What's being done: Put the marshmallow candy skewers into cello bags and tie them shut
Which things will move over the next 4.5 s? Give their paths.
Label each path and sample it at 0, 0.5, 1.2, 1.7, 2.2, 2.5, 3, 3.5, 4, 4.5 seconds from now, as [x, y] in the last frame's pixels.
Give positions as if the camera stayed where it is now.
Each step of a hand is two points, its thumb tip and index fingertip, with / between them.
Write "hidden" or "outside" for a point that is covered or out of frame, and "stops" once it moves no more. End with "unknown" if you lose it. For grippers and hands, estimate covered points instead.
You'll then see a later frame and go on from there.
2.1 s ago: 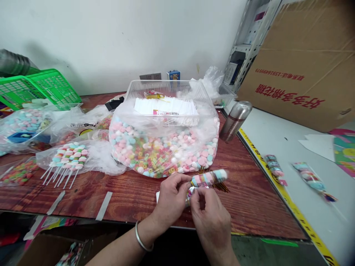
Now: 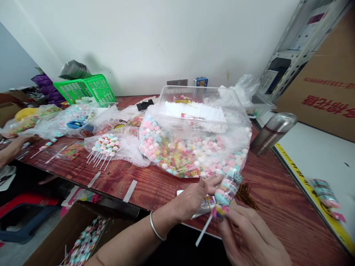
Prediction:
bagged marshmallow skewer: [226, 191] [167, 229] hidden hidden hidden hidden hidden hidden hidden hidden
printed cello bag: hidden hidden hidden [207, 198] [236, 187] [212, 186] [202, 188] [197, 187] [149, 170] [82, 180]
left hand: [208, 182]/[236, 202] [176, 241]/[176, 244] [169, 219]/[170, 218] [212, 215]/[216, 193] [236, 236]/[238, 211] [222, 186]/[219, 184] [198, 177]/[194, 181] [196, 177]/[191, 180] [147, 166]/[145, 170] [77, 176]/[78, 183]
right hand: [221, 216]/[218, 212] [193, 214]/[188, 215] [223, 192]/[226, 197] [232, 193]/[229, 182] [265, 187]/[258, 185] [233, 195]/[233, 190] [215, 198]/[218, 208] [211, 197]/[208, 191] [174, 175]/[174, 174] [101, 162]/[105, 163]

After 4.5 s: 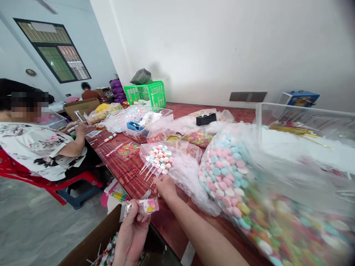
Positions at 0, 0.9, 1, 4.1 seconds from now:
printed cello bag: [139, 208] [151, 163] [157, 156] outside
marshmallow candy skewer: [165, 167] [191, 177] [193, 176] hidden
left hand: [136, 201]/[134, 207] [163, 162]/[162, 162] [168, 154]/[166, 153] [302, 249]/[288, 244]
right hand: [152, 178]/[154, 178] [194, 203]/[198, 212] [197, 205]/[201, 215] unknown

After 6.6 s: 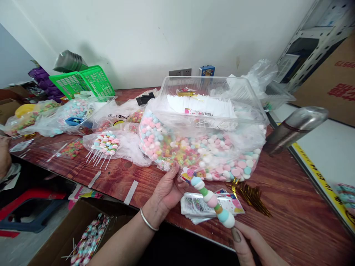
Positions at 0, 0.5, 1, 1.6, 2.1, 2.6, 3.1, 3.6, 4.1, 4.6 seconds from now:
printed cello bag: [180, 170] [180, 171] [180, 169] [190, 175] [197, 176] [198, 177] [204, 173] [207, 183] [193, 171] [228, 190]
marshmallow candy skewer: hidden hidden [197, 196] [198, 192] [200, 181] [199, 179] [204, 173] [207, 183] [193, 171] [228, 190]
gold twist tie: hidden hidden hidden hidden hidden hidden hidden hidden [249, 205] [254, 194]
left hand: [178, 161]/[177, 168] [187, 165]/[186, 164] [189, 165]/[186, 168] [195, 168]/[198, 175] [208, 179]/[212, 180] [211, 182]/[217, 191] [220, 190]/[225, 185] [223, 203]/[229, 201] [206, 189]/[205, 190] [207, 188]/[218, 190]

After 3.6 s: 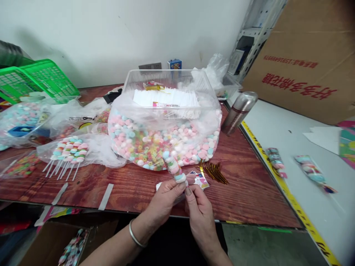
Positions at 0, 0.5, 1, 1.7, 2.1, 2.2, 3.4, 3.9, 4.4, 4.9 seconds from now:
printed cello bag: [175, 168] [162, 160] [193, 171] [195, 164] [197, 162] [199, 163] [189, 181] hidden hidden hidden
marshmallow candy skewer: [175, 168] [162, 160] [193, 171] [195, 164] [197, 162] [199, 163] [189, 181] hidden hidden hidden
gold twist tie: hidden [211, 179] [212, 169] [186, 179] [185, 178] [185, 176] hidden hidden hidden hidden
banded stack of cello bags: [186, 185] [186, 185] [186, 185] [186, 185] [186, 185] [186, 185] [186, 185] [186, 185] [186, 185] [179, 188]
left hand: [187, 183]/[193, 180] [173, 174]/[173, 176] [176, 174]/[185, 173] [187, 172]/[187, 174] [184, 174]/[187, 171] [183, 175]/[188, 169] [171, 178]/[198, 191] [174, 230]/[183, 234] unknown
right hand: [187, 188]/[184, 194] [214, 185]/[209, 181] [214, 180]/[212, 182] [188, 178]/[187, 180] [189, 176]/[187, 177] [189, 176]/[187, 177] [194, 192]/[187, 188] unknown

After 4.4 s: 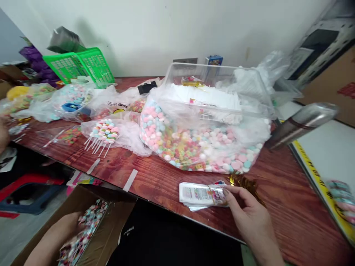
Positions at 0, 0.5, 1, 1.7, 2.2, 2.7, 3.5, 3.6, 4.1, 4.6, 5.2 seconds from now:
printed cello bag: hidden hidden [193, 192] [198, 194] [192, 196] [213, 177] [212, 184] [210, 182] [209, 182] [129, 153] [69, 157]
right hand: [222, 189]/[221, 188] [219, 194]/[219, 189] [204, 186]/[202, 190] [200, 209]/[197, 210] [202, 208]/[206, 197] [232, 184]/[230, 186] [241, 195]/[232, 212] [259, 201]/[236, 200] [228, 196]/[223, 190] [163, 168]/[162, 162] [90, 140]/[92, 142]

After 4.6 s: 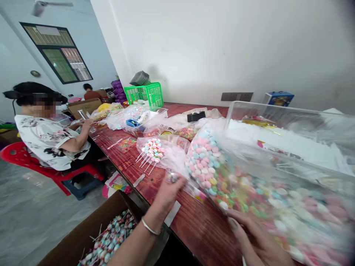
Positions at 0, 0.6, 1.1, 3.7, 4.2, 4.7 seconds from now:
printed cello bag: [186, 186] [131, 169] [141, 155] [265, 229] [257, 225] [270, 240]
marshmallow candy skewer: hidden [157, 155] [158, 153] hidden hidden outside
left hand: [188, 178]/[182, 180] [133, 163]/[130, 166] [145, 151]/[143, 154] [267, 211]/[268, 218] [262, 209]/[262, 214] [275, 223]/[275, 229]
right hand: [228, 224]/[224, 213] [142, 154]/[142, 156] [150, 158]/[151, 159] unknown

